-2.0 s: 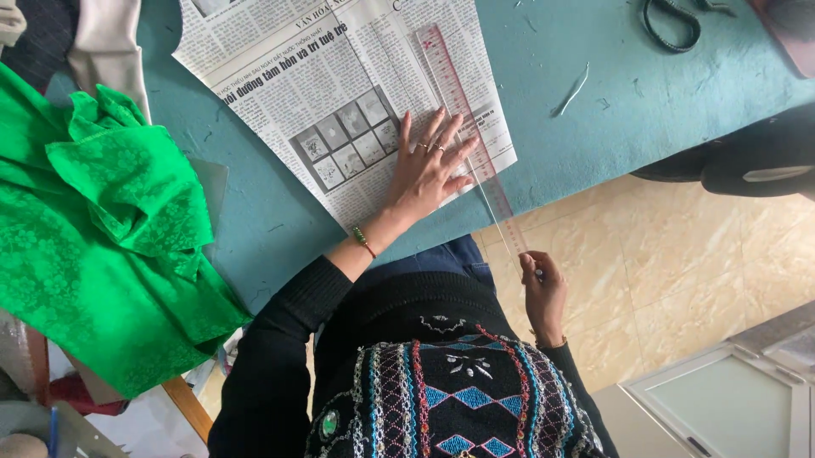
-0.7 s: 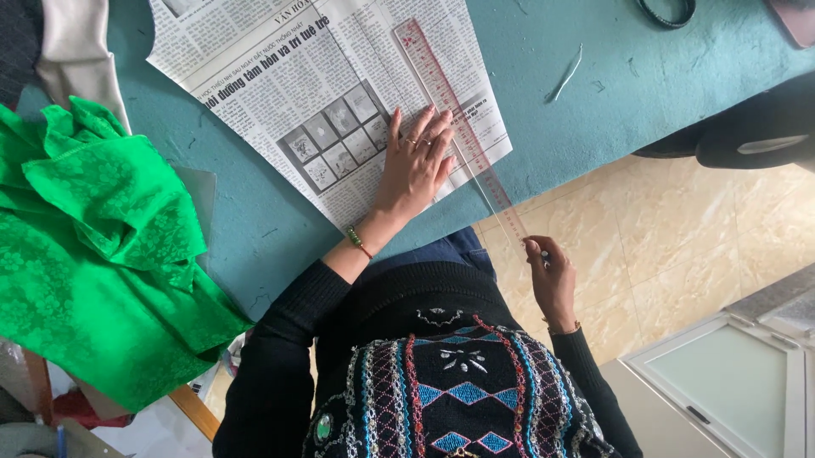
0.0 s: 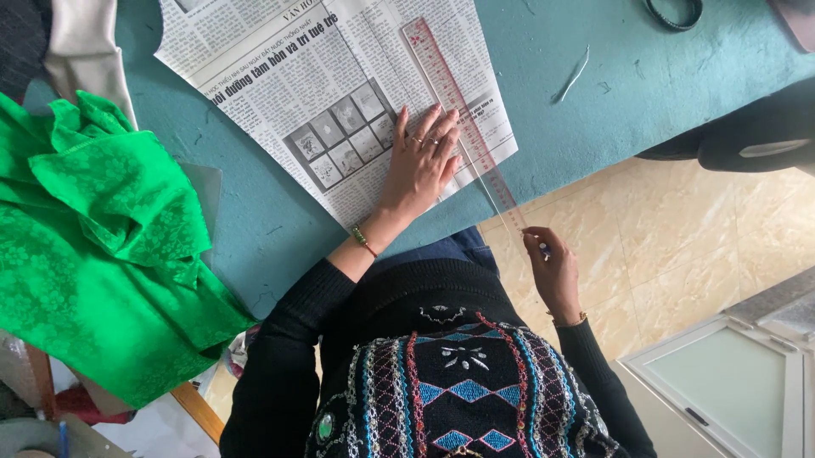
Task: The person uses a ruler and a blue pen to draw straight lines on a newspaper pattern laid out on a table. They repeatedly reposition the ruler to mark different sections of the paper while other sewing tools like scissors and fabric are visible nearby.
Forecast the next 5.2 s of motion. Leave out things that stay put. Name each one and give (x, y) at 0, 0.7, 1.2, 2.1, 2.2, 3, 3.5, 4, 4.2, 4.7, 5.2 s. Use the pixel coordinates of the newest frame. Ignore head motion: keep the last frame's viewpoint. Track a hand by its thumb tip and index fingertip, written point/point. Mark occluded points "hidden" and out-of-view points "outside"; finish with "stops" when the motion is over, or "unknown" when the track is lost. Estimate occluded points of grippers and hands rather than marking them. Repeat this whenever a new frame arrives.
clear ruler with red markings: (475, 144) (474, 144) (475, 152) (475, 152) (475, 153) (478, 155) (482, 162) (477, 151) (454, 147) (366, 100) (360, 104)
blue pen: (544, 249) (542, 249) (539, 166) (483, 58) (487, 57) (501, 98) (538, 172) (560, 254) (561, 220) (579, 68) (564, 72)
left hand: (461, 155)/(458, 130) (461, 156)/(458, 132) (464, 158)/(457, 133) (462, 158)/(455, 131) (461, 158)/(456, 129) (462, 158)/(457, 130) (464, 161)/(456, 134) (466, 157)/(457, 133) (490, 204)/(492, 166) (371, 123)/(382, 92) (365, 122)/(374, 97)
right hand: (524, 235)/(524, 230) (523, 235)/(522, 229) (599, 130)/(559, 115) (492, 48)/(494, 56) (499, 46)/(499, 56) (510, 83)/(515, 102) (543, 160)/(551, 173) (507, 257)/(525, 216) (515, 225)/(514, 194) (503, 87)/(511, 55) (502, 87)/(503, 63)

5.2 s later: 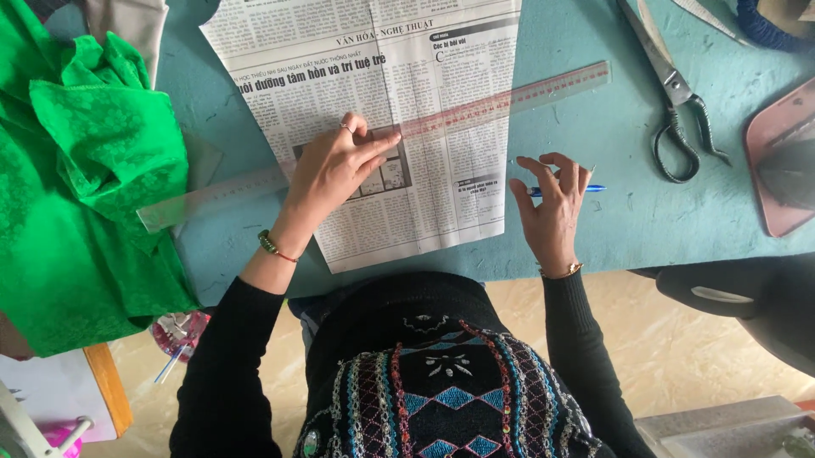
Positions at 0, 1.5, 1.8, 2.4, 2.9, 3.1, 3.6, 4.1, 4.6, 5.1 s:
clear ruler with red markings: (379, 142) (377, 143) (378, 144) (376, 142) (376, 142) (375, 143) (374, 146) (380, 156) (446, 150) (669, 87)
blue pen: (567, 190) (517, 158) (511, 155) (510, 154) (544, 145) (561, 145) (526, 156) (573, 171) (584, 158) (724, 91)
left hand: (378, 159)/(395, 141) (378, 158)/(398, 145) (377, 159)/(396, 145) (377, 156)/(397, 143) (377, 155)/(399, 142) (376, 155)/(399, 141) (376, 156)/(395, 145) (381, 164)/(401, 157) (409, 187)/(412, 156) (353, 185)/(321, 152)
right hand: (510, 179)/(519, 159) (539, 159)/(515, 151) (530, 152)/(510, 146) (528, 154)/(508, 150) (565, 142)/(542, 141) (579, 147)/(560, 141) (541, 156)/(524, 151) (574, 151)/(563, 131) (502, 177)/(512, 149) (652, 57)/(684, 30)

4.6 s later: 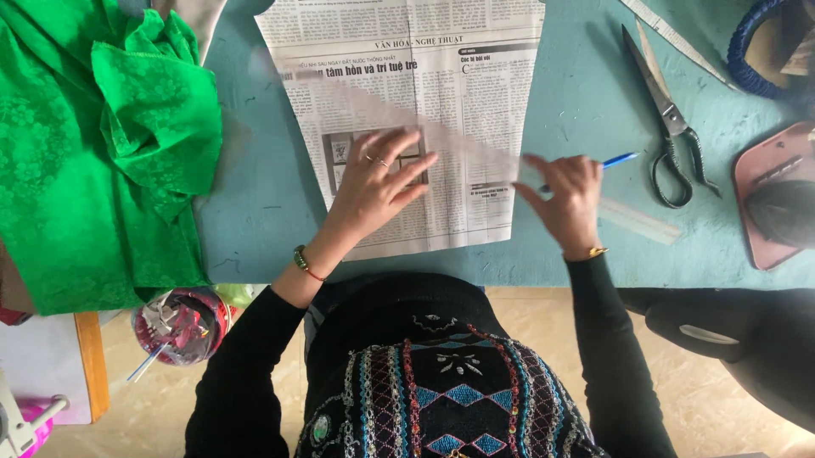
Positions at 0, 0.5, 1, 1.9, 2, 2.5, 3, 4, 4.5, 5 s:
clear ruler with red markings: (469, 150) (669, 114) (670, 121) stops
blue pen: (592, 170) (716, 124) (557, 224) (605, 182) stops
newspaper pattern piece: (405, 108) (405, 108) (405, 107) (422, 113) (428, 120) (444, 123) (447, 116) (433, 115) (509, 79) (409, 93)
left hand: (429, 183)/(437, 153) (375, 178)/(350, 142) (361, 201)/(320, 164) (399, 215)/(396, 217) (415, 233)/(418, 233) (340, 128)/(334, 120) unknown
right hand: (515, 184)/(526, 157) (653, 90)/(682, 70) (505, 200)/(528, 170) (520, 233)/(558, 216) (516, 260)/(537, 241) (519, 255)/(535, 241) (527, 255)/(540, 243) (543, 247)/(545, 240) (659, 272)/(646, 272) (461, 242)/(462, 245)

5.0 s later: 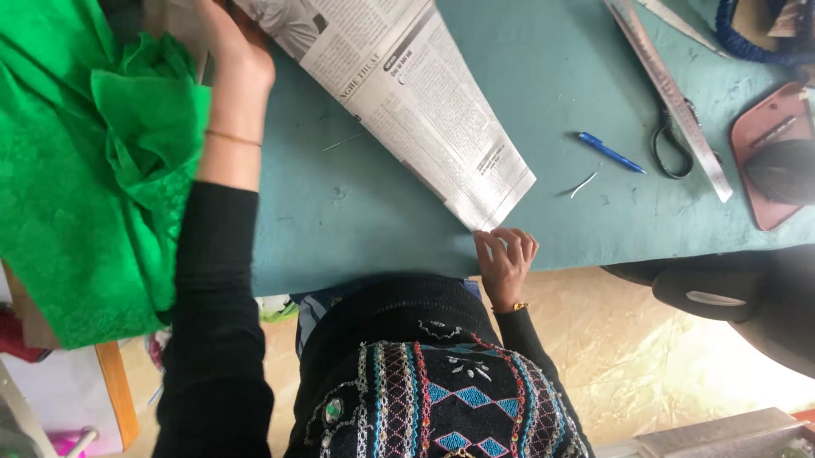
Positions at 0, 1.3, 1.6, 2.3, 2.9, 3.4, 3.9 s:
clear ruler with red markings: (669, 92) (669, 92) (669, 92) (669, 92) (669, 92) (657, 80) (717, 82)
newspaper pattern piece: (410, 89) (460, 86) (462, 90) (454, 93) (451, 103) stops
right hand: (476, 232)/(478, 235) (446, 259)/(449, 234) (447, 261)/(449, 236) (462, 273)/(460, 246) (564, 211)/(573, 191) (673, 159)/(695, 141) (700, 125)/(734, 101)

